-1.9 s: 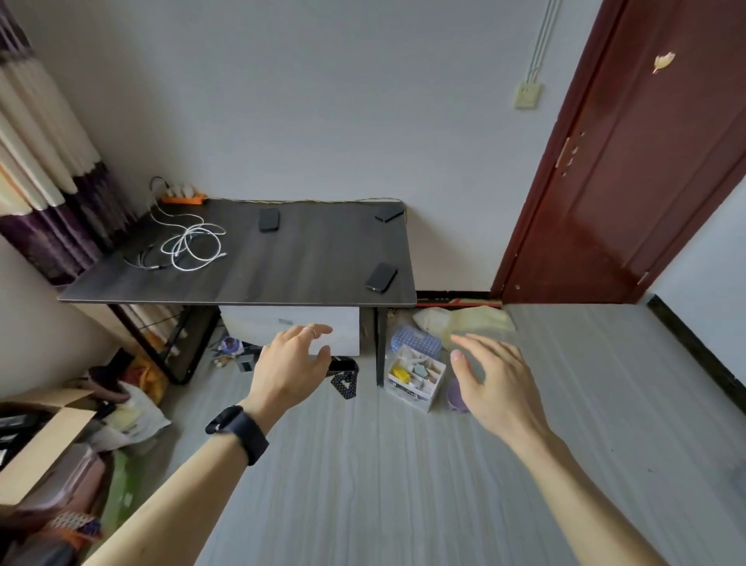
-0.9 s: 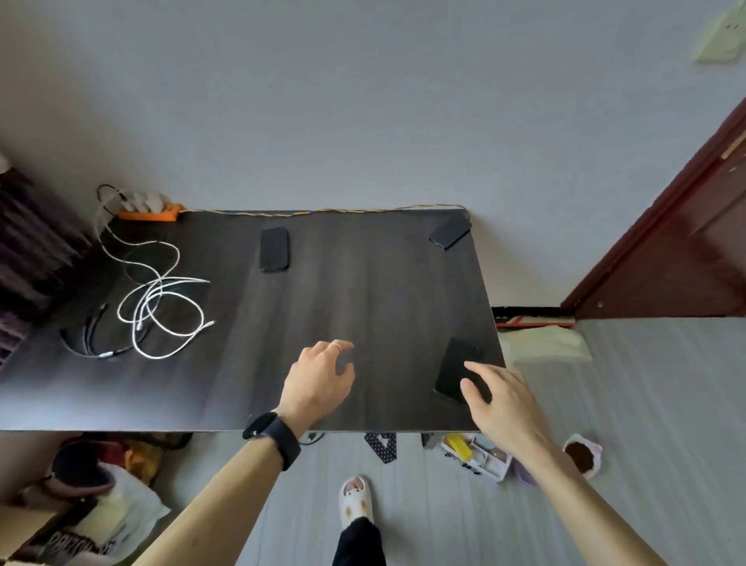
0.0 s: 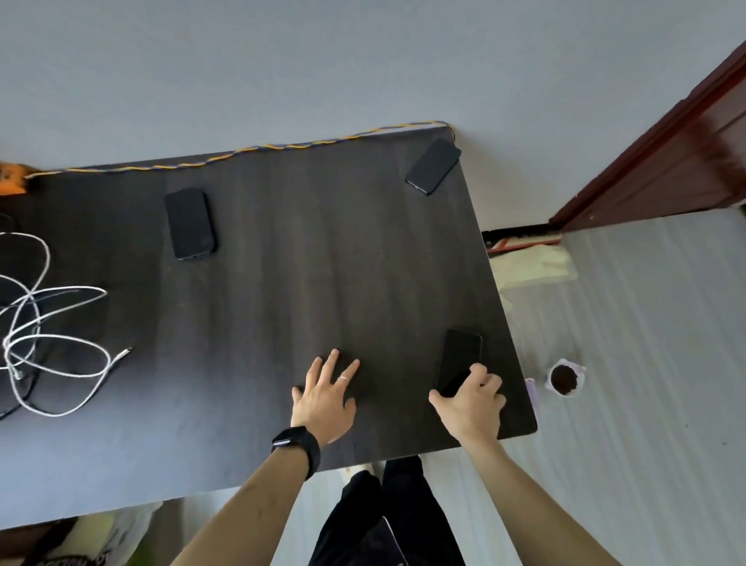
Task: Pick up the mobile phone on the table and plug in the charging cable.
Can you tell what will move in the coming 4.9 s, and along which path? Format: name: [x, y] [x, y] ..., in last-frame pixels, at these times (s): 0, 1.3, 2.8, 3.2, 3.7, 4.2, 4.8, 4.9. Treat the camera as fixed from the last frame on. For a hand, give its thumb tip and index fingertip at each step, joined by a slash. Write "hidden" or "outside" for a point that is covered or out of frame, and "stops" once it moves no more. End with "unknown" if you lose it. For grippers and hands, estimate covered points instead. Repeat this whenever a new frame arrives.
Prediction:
black phone with silver rim: [459, 361] outside outside outside outside outside outside outside
left hand: [353, 397]/[355, 360] outside outside outside outside outside outside outside
right hand: [427, 395]/[473, 372] outside outside outside outside outside outside outside

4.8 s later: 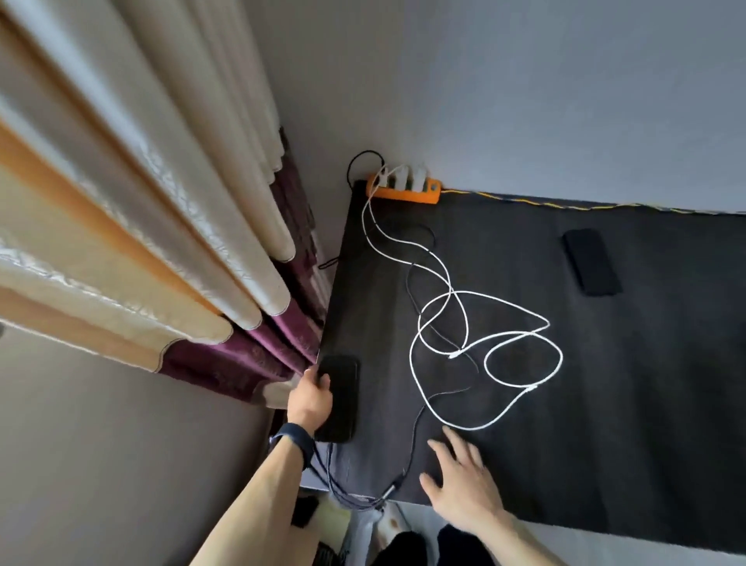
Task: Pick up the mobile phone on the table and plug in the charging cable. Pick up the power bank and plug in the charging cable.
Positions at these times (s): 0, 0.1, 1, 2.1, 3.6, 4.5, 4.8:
flat black power bank: hidden hidden outside outside outside [617, 480] [445, 463]
left hand: [325, 379]/[317, 368] [332, 382]/[312, 363] [499, 418]/[493, 385] outside outside [673, 519]/[630, 494] [468, 488]/[444, 478]
right hand: [422, 470]/[430, 435] [421, 461]/[428, 421] [567, 471]/[557, 447] outside outside outside/[736, 437] [557, 448]/[545, 433]

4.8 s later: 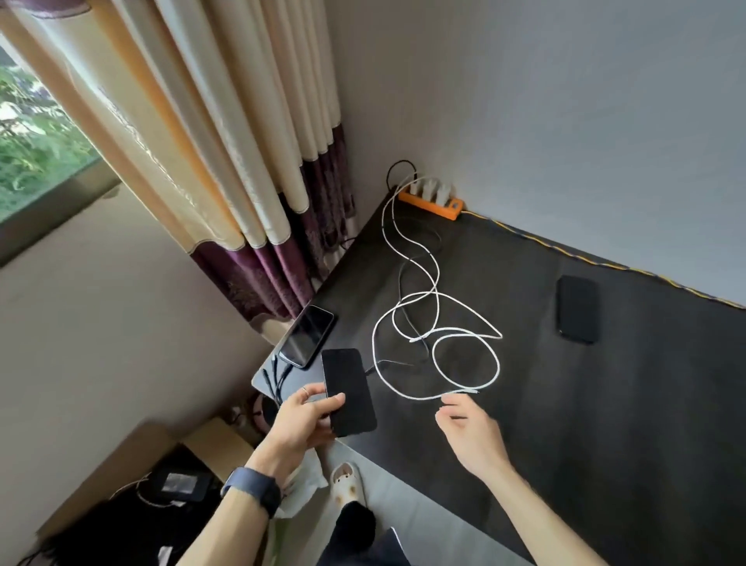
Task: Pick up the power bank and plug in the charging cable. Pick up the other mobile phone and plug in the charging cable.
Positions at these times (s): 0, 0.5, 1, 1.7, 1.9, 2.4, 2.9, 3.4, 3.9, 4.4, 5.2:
flat black power bank: [349, 391] [318, 346] [339, 328] [364, 320] [363, 321] [361, 321] [364, 354] [374, 408] [371, 377] [358, 368] [359, 368]
white charging cable: [382, 320] [375, 330] [375, 319] [384, 282] [380, 285] [380, 290] [393, 321] [423, 349] [415, 348] [404, 344] [404, 344]
left hand: [348, 401]/[338, 393] [313, 349]/[310, 343] [335, 330]/[332, 330] [360, 324]/[367, 332] [359, 324]/[367, 331] [359, 331]/[360, 330] [360, 361]/[359, 358] [363, 410]/[366, 394] [356, 375]/[348, 341] [344, 358]/[340, 343] [439, 308]/[425, 306]
right hand: [441, 416]/[438, 404] [445, 381]/[462, 407] [444, 379]/[442, 379] [383, 340]/[381, 342] [383, 343]/[380, 345] [383, 353]/[382, 365] [367, 394]/[382, 413] [403, 447]/[407, 442] [364, 404]/[387, 384] [344, 401]/[373, 381] [527, 353]/[534, 344]

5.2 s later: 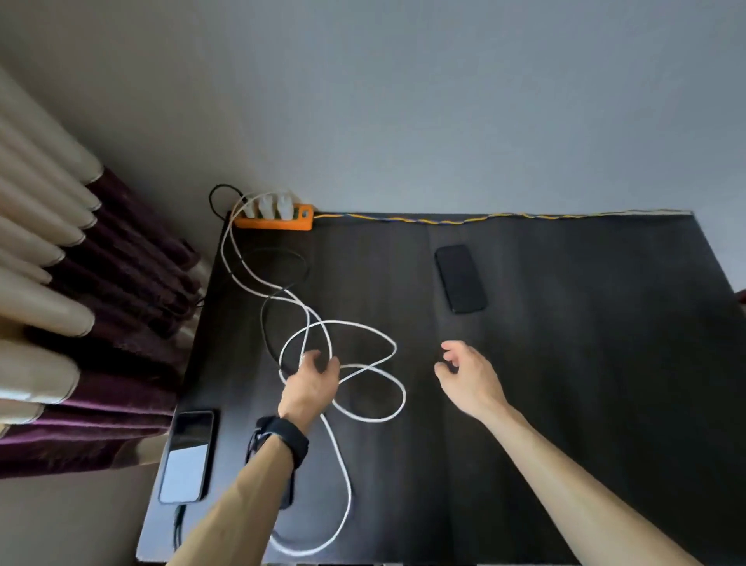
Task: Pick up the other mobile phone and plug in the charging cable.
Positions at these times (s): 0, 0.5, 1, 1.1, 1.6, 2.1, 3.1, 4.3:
black phone in dark case: [460, 279] [463, 270] [511, 365] [523, 386] [616, 412] [630, 387] [482, 385] [537, 415]
white charging cable: [361, 364] [381, 318] [390, 357] [397, 353] [430, 371] [483, 383] [474, 446] [490, 396]
left hand: [334, 357]/[320, 354] [419, 325]/[398, 313] [454, 368]/[458, 349] [464, 367]/[463, 346] [550, 380]/[547, 394] [596, 378]/[594, 394] [457, 396]/[468, 395] [543, 425]/[530, 407]
right hand: [439, 365]/[442, 347] [450, 301]/[480, 289] [494, 397]/[527, 370] [502, 409]/[536, 389] [618, 430]/[606, 401] [671, 389]/[639, 392] [624, 446]/[622, 476] [636, 454]/[617, 439]

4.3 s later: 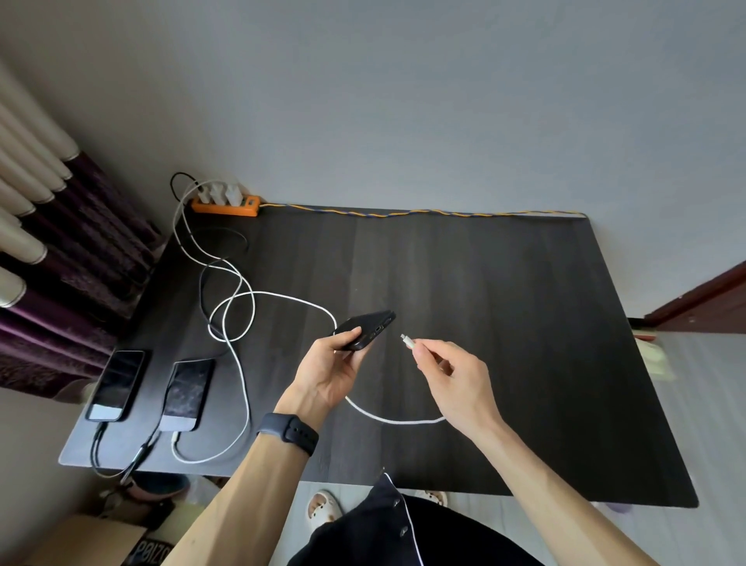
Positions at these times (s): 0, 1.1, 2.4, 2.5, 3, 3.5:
black phone in dark case: [364, 330] [363, 326] [305, 404] [304, 405] [293, 400] [277, 402]
white charging cable: [326, 313] [311, 298] [331, 333] [330, 354] [304, 366] [320, 356]
left hand: [362, 335]/[368, 331] [376, 341]/[351, 309] [294, 415]/[293, 372] [290, 414]/[293, 371] [310, 428]/[264, 392] [290, 430]/[259, 395]
right hand: [419, 350]/[412, 343] [408, 353]/[408, 356] [416, 419]/[422, 378] [416, 429]/[424, 400] [371, 427]/[386, 394] [376, 408]/[393, 395]

